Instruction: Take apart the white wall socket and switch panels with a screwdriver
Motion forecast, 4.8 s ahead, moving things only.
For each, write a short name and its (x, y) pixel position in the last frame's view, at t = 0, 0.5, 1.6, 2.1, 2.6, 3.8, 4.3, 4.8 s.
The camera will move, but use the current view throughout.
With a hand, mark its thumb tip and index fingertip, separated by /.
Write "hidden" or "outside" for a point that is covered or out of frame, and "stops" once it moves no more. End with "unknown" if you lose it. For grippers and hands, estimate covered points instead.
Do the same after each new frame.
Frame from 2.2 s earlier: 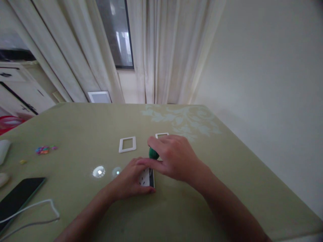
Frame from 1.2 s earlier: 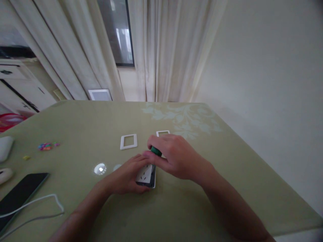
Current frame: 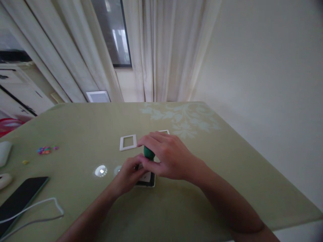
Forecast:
green-handled screwdriver: (148, 154) (146, 156) (165, 152) (161, 159) (146, 166) stops
white socket panel with dark frame: (147, 177) (146, 179) (141, 171) (125, 153) (129, 158) (130, 165) (130, 163) (131, 162)
left hand: (151, 166)/(145, 171) (153, 166)/(145, 170) (141, 185)/(144, 159) (117, 145)/(132, 142) (125, 150)/(138, 145) (131, 160)/(139, 148) (134, 160)/(140, 148) (134, 160)/(139, 148)
right hand: (139, 158)/(138, 149) (138, 161)/(137, 149) (165, 145)/(161, 143) (147, 162)/(154, 156) (136, 169)/(136, 163) stops

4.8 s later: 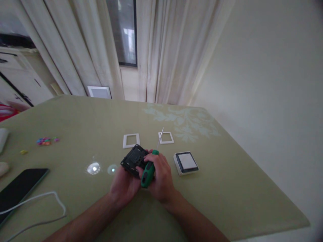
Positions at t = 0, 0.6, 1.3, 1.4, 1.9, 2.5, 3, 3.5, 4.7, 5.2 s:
green-handled screwdriver: (151, 165) (152, 164) (153, 168) (154, 169) (169, 173) (182, 154) (181, 153) (178, 153) (172, 155) (179, 154)
white socket panel with dark frame: (135, 160) (136, 162) (135, 162) (135, 162) (145, 160) (167, 147) (168, 146) (165, 147) (129, 159) (124, 153)
white socket back box: (146, 181) (146, 181) (146, 181) (146, 181) (146, 181) (146, 181) (146, 181) (128, 176) (104, 146) (104, 146)
left hand: (138, 159)/(143, 147) (139, 163)/(144, 148) (137, 160)/(143, 149) (137, 159)/(143, 150) (140, 161)/(144, 153) (142, 128)/(139, 132) (138, 132)/(135, 132) (125, 182)/(133, 161) (127, 165)/(131, 153) (120, 160)/(128, 149)
right hand: (140, 167)/(143, 161) (136, 170)/(144, 158) (141, 170)/(144, 164) (141, 170)/(144, 164) (151, 168)/(161, 165) (168, 149)/(177, 148) (169, 148)/(176, 147) (166, 149)/(173, 147) (164, 151)/(166, 148) (172, 148)/(176, 145)

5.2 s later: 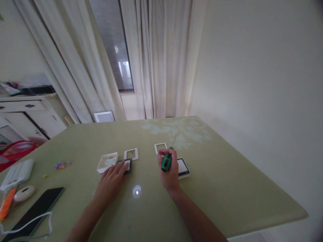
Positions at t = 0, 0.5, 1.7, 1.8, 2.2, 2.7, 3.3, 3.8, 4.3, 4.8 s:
green-handled screwdriver: (168, 159) (190, 145) (179, 162) (178, 162) (174, 170) (166, 173) (185, 182) (179, 178) (180, 174) (172, 182)
white switch panel with dark frame: (181, 167) (179, 168) (153, 181) (153, 182) (153, 183) (154, 182) (154, 181) (154, 181) (153, 181) (155, 187)
white switch rocker cover: (183, 165) (182, 166) (156, 179) (156, 179) (155, 182) (156, 183) (156, 181) (155, 181) (155, 181) (159, 182)
left hand: (122, 174)/(129, 164) (178, 181)/(174, 160) (158, 188)/(159, 171) (157, 189)/(160, 171) (158, 190)/(162, 173) (159, 187)/(163, 174) (161, 185)/(163, 173) (159, 185)/(161, 173) (159, 184)/(162, 173) (161, 185)/(163, 178)
right hand: (160, 155)/(164, 152) (187, 138)/(186, 142) (173, 157)/(175, 163) (172, 159)/(175, 155) (175, 165)/(175, 164) (167, 175)/(174, 174) (181, 179)/(186, 184) (176, 182)/(184, 180) (172, 174)/(182, 179) (168, 184)/(176, 189)

